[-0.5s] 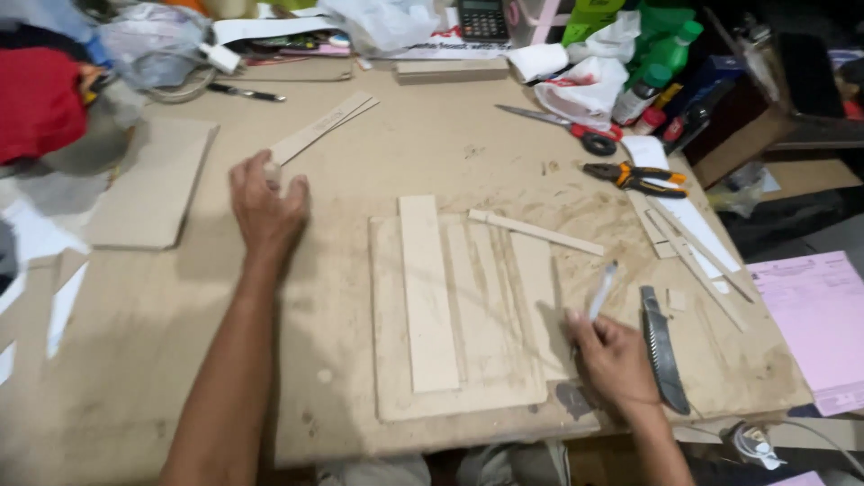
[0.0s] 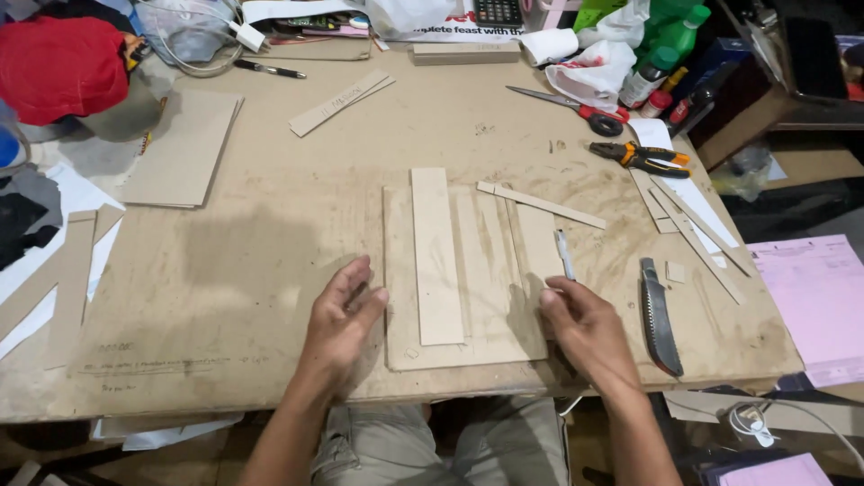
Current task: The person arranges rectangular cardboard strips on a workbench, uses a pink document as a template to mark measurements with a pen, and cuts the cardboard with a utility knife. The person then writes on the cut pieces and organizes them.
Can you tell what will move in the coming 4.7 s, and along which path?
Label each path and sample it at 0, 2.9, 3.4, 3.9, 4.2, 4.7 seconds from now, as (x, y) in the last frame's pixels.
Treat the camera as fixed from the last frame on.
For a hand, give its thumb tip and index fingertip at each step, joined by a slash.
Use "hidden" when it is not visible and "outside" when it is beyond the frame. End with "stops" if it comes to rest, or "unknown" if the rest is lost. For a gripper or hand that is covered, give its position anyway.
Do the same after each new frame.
pink document pad: (813, 305) outside (705, 284) (518, 269) stops
right hand: (548, 294)/(548, 280) outside unknown

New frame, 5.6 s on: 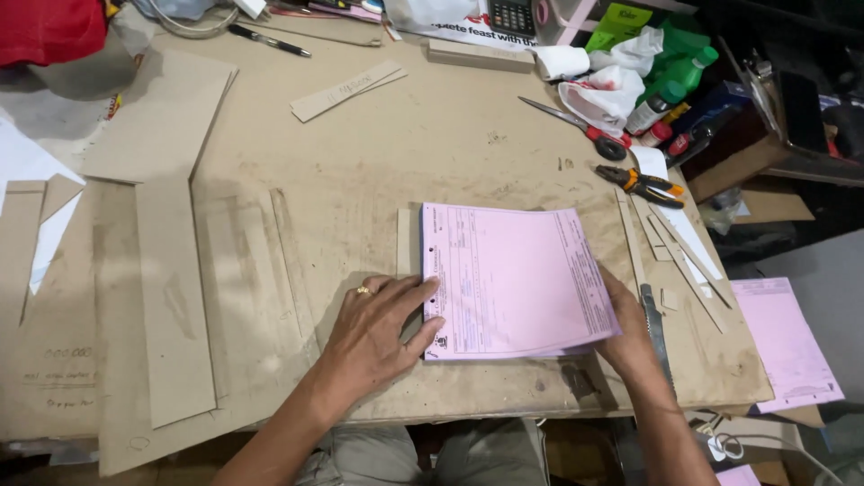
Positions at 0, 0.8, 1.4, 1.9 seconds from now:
left hand: (437, 323)/(437, 287) (436, 323)/(436, 284) (414, 297)/(423, 282) (420, 304)/(421, 272)
right hand: (573, 302)/(578, 264) (619, 301)/(607, 268) (583, 291)/(583, 280) (581, 295)/(585, 282)

